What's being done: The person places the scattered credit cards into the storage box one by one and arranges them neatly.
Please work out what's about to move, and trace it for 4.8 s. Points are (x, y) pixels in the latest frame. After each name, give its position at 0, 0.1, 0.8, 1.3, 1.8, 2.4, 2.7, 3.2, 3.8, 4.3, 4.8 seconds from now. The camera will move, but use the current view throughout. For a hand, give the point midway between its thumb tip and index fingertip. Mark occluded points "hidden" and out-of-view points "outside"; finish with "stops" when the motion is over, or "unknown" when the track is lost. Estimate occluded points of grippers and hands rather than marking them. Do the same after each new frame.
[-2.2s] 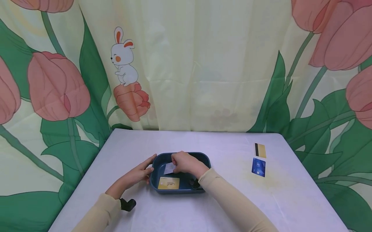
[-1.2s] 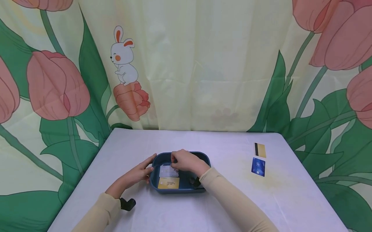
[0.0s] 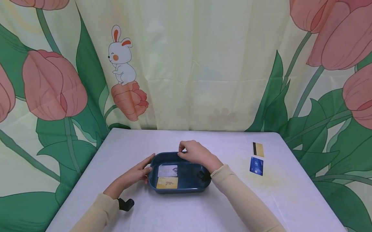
right hand: (181, 155) (183, 154) (202, 151) (211, 151) (223, 153) (236, 156) (242, 156) (249, 157) (257, 162) (257, 164) (259, 165)

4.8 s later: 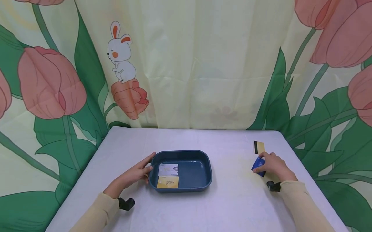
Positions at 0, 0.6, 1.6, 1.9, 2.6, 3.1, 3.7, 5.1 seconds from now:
blue credit card: (258, 166) (253, 171) (250, 173) (250, 172) (250, 167) (245, 163) (235, 159) (200, 159)
right hand: (260, 165) (264, 165) (256, 175) (257, 174) (259, 165) (252, 159) (241, 154) (207, 153)

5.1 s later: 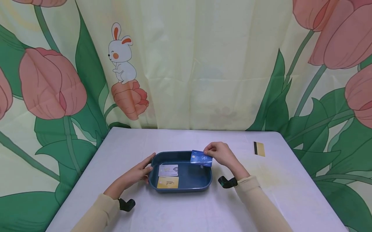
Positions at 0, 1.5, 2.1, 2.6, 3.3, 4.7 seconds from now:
blue credit card: (201, 159) (194, 167) (194, 171) (192, 174) (191, 181) (192, 182)
right hand: (207, 154) (198, 162) (195, 166) (193, 169) (194, 175) (194, 174)

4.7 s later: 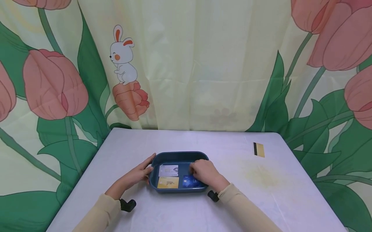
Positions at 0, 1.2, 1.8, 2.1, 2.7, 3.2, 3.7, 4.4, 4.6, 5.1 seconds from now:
right hand: (194, 174) (202, 160) (214, 152) (219, 151) (226, 150) (231, 149) (238, 149) (245, 151) (247, 152) (252, 153)

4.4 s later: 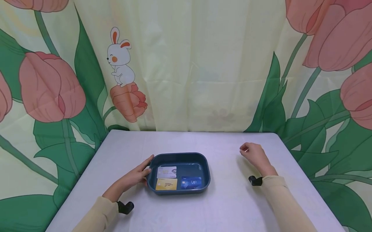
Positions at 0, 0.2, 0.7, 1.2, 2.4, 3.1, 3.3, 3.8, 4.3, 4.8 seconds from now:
gold credit card with black stripe: (257, 150) (257, 150) (257, 150) (256, 147) (256, 148) (263, 148) (263, 148) (259, 146) (249, 140) (243, 136)
right hand: (243, 152) (245, 153) (250, 154) (253, 154) (260, 154) (273, 150) (273, 150) (269, 148) (260, 141) (253, 135)

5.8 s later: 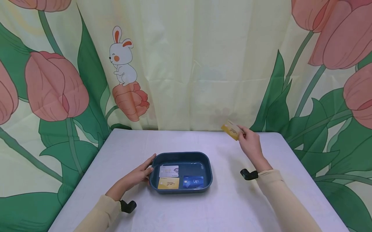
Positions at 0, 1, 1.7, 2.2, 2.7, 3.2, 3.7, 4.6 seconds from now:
gold credit card with black stripe: (231, 130) (218, 130) (210, 135) (205, 138) (200, 146) (197, 154) (195, 159) (194, 166)
right hand: (242, 128) (228, 128) (218, 133) (213, 136) (208, 143) (205, 148) (200, 153) (202, 160)

